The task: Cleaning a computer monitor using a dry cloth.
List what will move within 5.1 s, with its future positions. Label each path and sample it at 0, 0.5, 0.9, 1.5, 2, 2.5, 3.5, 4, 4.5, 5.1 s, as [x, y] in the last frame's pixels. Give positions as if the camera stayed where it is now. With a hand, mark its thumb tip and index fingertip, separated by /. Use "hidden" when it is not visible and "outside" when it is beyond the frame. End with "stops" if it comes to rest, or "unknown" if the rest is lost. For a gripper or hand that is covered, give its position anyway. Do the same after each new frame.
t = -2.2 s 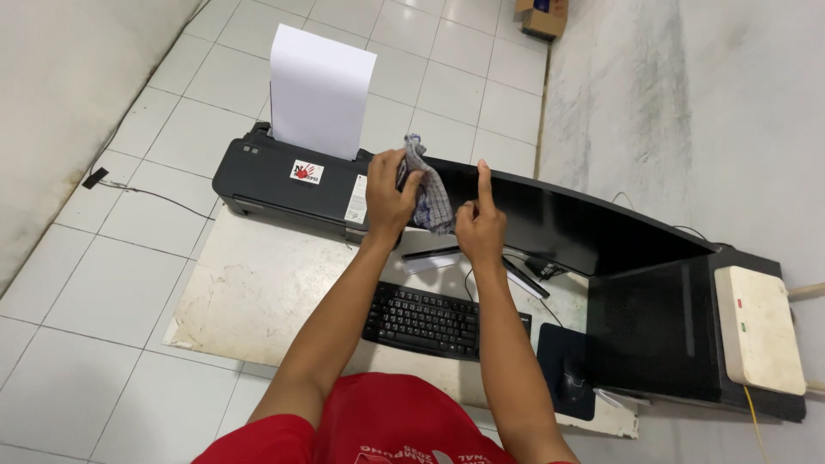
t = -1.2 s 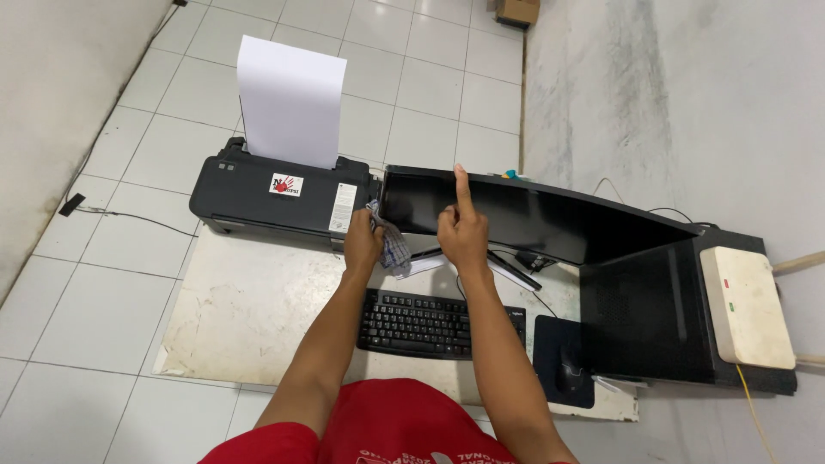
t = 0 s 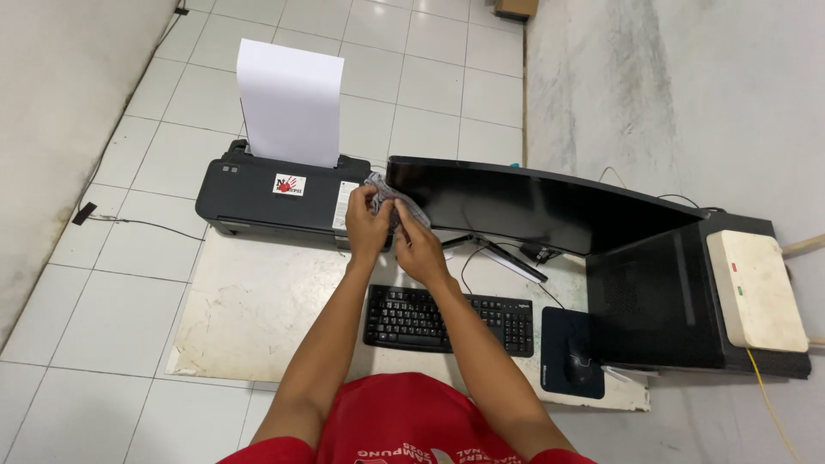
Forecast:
grey checkered cloth: [397, 204] [449, 177] [439, 170] [441, 188] [435, 215] [415, 203] [417, 223] [456, 194] [453, 211] [453, 224]
left hand: [389, 200]/[376, 190] [390, 186]/[385, 175] [383, 178]/[383, 165] [380, 181]/[388, 176] [378, 180]/[387, 179] [379, 181]/[387, 179] [382, 190]/[387, 185] stops
right hand: [398, 231]/[399, 199] [453, 194]/[470, 168] [435, 189]/[436, 157] [434, 201]/[445, 179] [431, 221]/[438, 212] [409, 206]/[411, 194] [412, 224]/[417, 215] [454, 198]/[461, 186] [455, 215]/[460, 205] [452, 229]/[457, 218]

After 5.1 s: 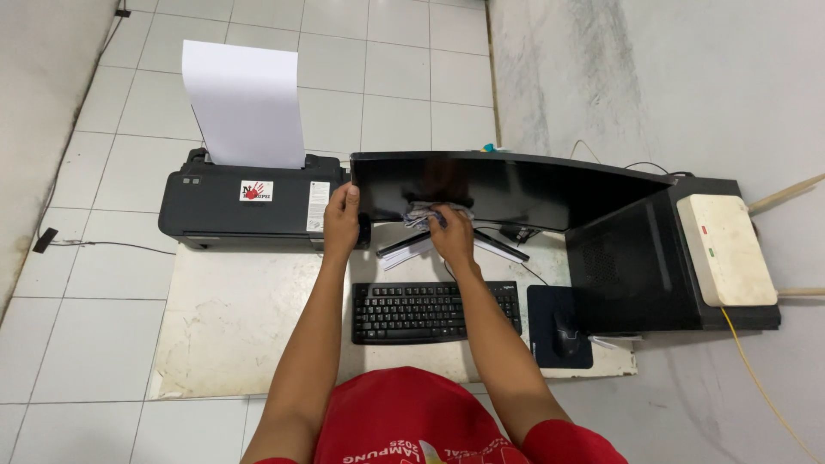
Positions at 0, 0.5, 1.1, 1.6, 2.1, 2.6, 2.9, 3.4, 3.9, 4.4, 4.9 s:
grey checkered cloth: [431, 213] [414, 176] [377, 221] [378, 224] [396, 219] [368, 222] [404, 220] [372, 224] [419, 214] [420, 214] [400, 217]
left hand: [353, 187]/[357, 184] [354, 187]/[357, 183] [355, 197]/[361, 198] [353, 201]/[356, 204] [347, 200]/[351, 200] [345, 200]/[350, 201] stops
right hand: [431, 218]/[434, 206] [419, 182]/[424, 168] [369, 224]/[368, 216] [376, 224]/[378, 215] [397, 223]/[406, 213] [369, 224]/[373, 217] [409, 225]/[414, 216] [379, 223]/[383, 214] [415, 218]/[427, 207] [418, 218]/[426, 208] [401, 219]/[408, 213]

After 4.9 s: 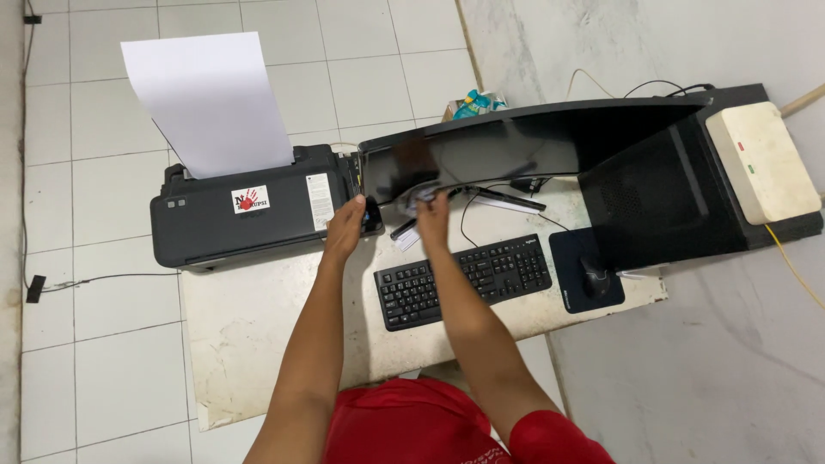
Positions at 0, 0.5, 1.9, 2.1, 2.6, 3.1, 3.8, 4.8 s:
grey checkered cloth: [418, 198] [438, 194] [383, 191] [398, 175] [425, 183] [480, 186] [425, 195] [410, 205]
left hand: [361, 198]/[361, 199] [362, 196]/[360, 198] [361, 198]/[363, 195] [361, 198]/[362, 198] [362, 196]/[359, 196] [362, 203]/[359, 203] [402, 223]/[391, 213] [411, 237]/[402, 216]
right hand: [420, 201]/[426, 193] [446, 191]/[449, 189] [392, 188]/[398, 183] [407, 174]/[412, 169] [432, 183]/[439, 180] [481, 189]/[490, 184] [430, 193]/[432, 190] [413, 204]/[415, 199]

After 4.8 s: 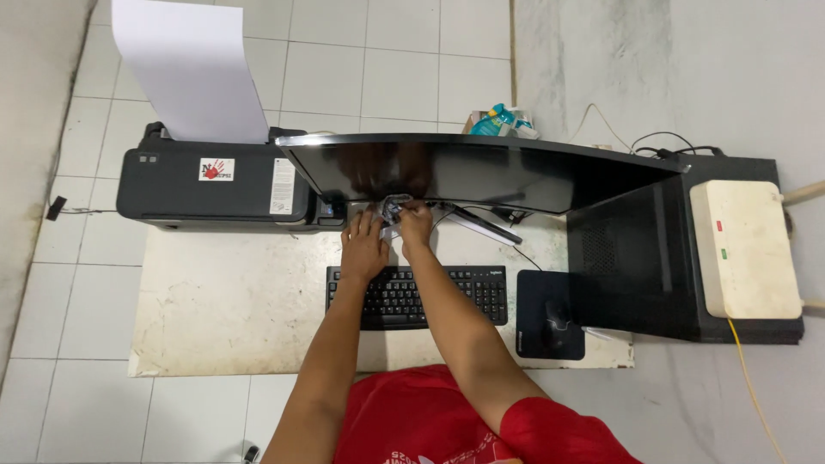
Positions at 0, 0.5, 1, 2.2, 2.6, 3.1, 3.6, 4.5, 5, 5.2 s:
grey checkered cloth: [396, 209] [470, 212] [435, 211] [493, 214] [413, 214] [423, 214] [441, 210] [476, 209] [546, 219] [538, 220]
left hand: [383, 242]/[379, 218] [386, 243]/[384, 220] [388, 244]/[385, 220] [389, 243]/[384, 227] [387, 244]/[384, 227] [386, 244]/[384, 230] [386, 246]/[385, 230] [395, 243]/[387, 231] stops
right hand: [399, 208]/[403, 203] [477, 211]/[481, 207] [444, 213]/[448, 209] [497, 213]/[502, 210] [425, 208]/[431, 206] [429, 214]/[437, 203] [453, 208]/[475, 204] [484, 216]/[480, 214] [556, 218]/[551, 217] [547, 218]/[547, 215]

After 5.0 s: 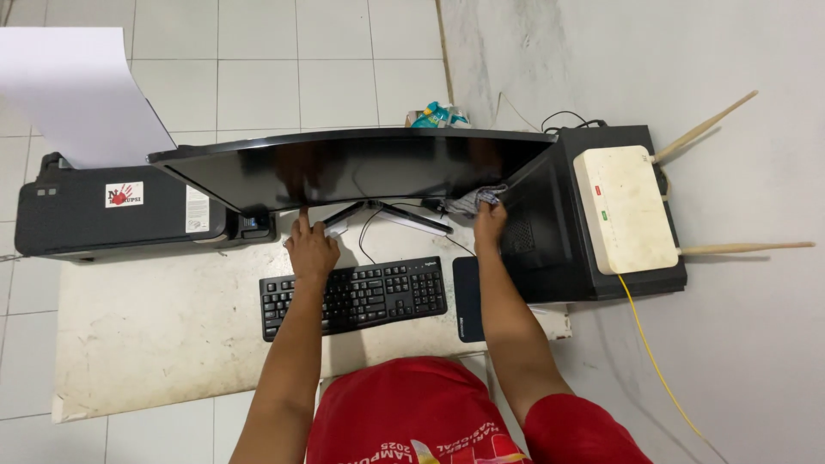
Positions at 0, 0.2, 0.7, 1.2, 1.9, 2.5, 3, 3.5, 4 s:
grey checkered cloth: [474, 200] [467, 201] [375, 203] [434, 200] [468, 207] [392, 211] [405, 215] [345, 216] [375, 212]
right hand: [483, 197]/[479, 197] [475, 198]/[475, 195] [379, 201]/[377, 199] [443, 196]/[448, 196] [483, 203]/[482, 199] [403, 204]/[399, 199] [419, 205]/[413, 200] [354, 207]/[348, 204] [390, 203]/[384, 197]

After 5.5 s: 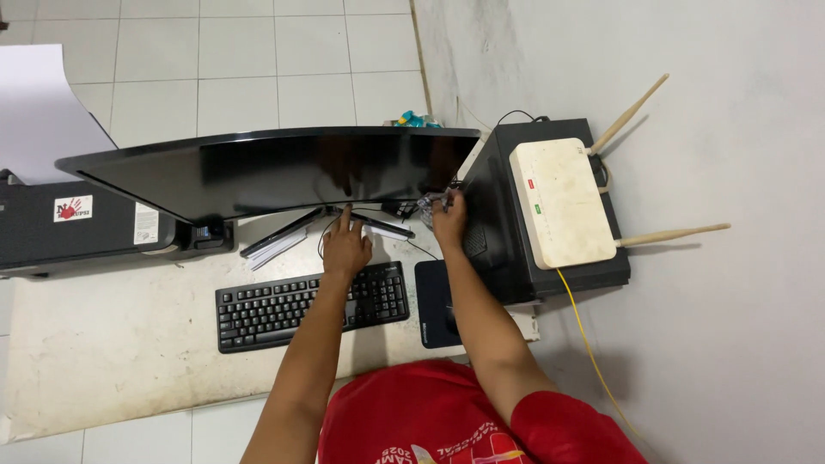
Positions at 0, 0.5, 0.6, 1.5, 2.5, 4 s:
grey checkered cloth: [434, 205] [427, 209] [429, 205] [428, 208] [433, 204] [434, 178]
left hand: [366, 240]/[360, 223] [369, 239]/[365, 221] [370, 239]/[364, 220] [368, 242]/[363, 222] [368, 242]/[366, 223] [388, 179]/[391, 149]
right hand: [436, 199]/[446, 188] [430, 201]/[441, 188] [432, 198]/[443, 189] [430, 204]/[442, 190] [434, 200]/[446, 189] [442, 170]/[450, 170]

